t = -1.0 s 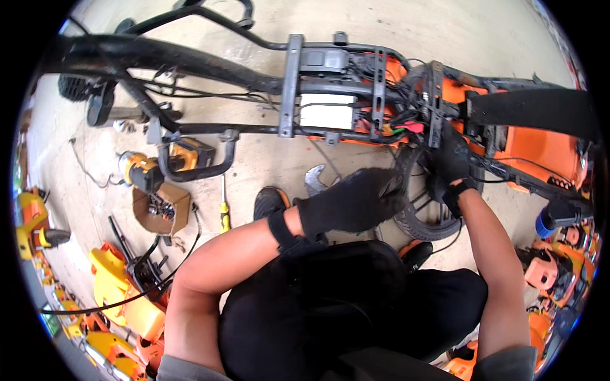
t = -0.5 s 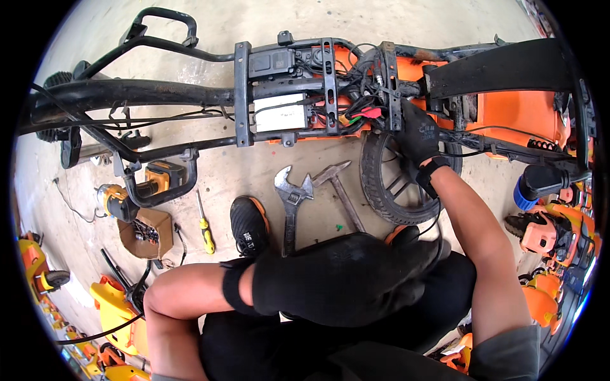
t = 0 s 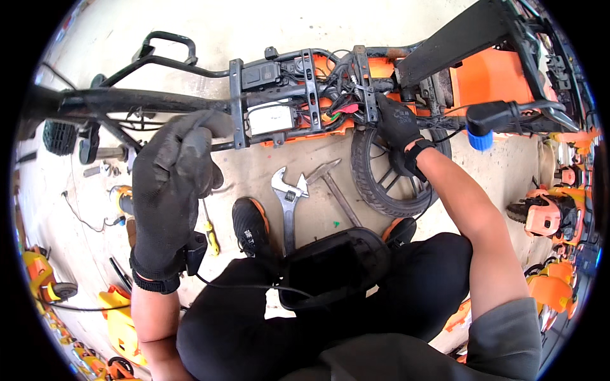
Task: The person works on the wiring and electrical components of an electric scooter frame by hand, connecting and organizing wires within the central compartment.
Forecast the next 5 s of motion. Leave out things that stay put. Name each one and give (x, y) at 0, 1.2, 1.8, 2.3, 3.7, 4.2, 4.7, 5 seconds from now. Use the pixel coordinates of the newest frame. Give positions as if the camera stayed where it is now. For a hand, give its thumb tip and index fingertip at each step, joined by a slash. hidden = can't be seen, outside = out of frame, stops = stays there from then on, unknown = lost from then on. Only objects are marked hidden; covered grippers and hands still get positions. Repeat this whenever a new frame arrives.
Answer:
long thin black cable: (262, 108) (340, 172) (305, 163) (309, 165) (263, 110) (276, 72) (264, 78) (262, 80)
left hand: (197, 137)/(218, 125) (308, 252)/(316, 235) (259, 250)/(260, 244) (274, 259)/(279, 255) (268, 225)/(269, 219) (262, 222)/(270, 213) (242, 163)/(250, 152) (237, 152)/(239, 146)
right hand: (377, 116)/(377, 96) (319, 107)/(314, 99) (335, 77)/(333, 71) (322, 93)/(323, 91) (273, 102)/(267, 94) (301, 62)/(303, 56) (288, 67)/(291, 63) (282, 71)/(284, 67)

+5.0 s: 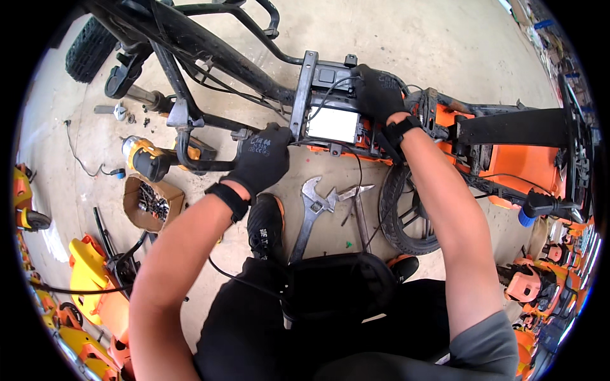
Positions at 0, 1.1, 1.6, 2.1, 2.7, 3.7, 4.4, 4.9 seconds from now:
long thin black cable: (335, 84) (329, 96) (274, 109) (218, 94) (194, 98) outside (229, 20) (220, 85)
left hand: (285, 146)/(289, 140) (311, 185)/(308, 182) (288, 136)/(278, 118) (257, 97)/(249, 88) (238, 93)/(231, 91) (255, 103)/(232, 94) (237, 104)/(212, 87) (269, 127)/(255, 113)
right hand: (355, 83)/(356, 79) (351, 98)/(349, 91) (357, 103)/(354, 98) (351, 103)/(341, 94) (310, 89)/(306, 76) outside (224, 44)/(225, 47) (204, 39)/(205, 47)

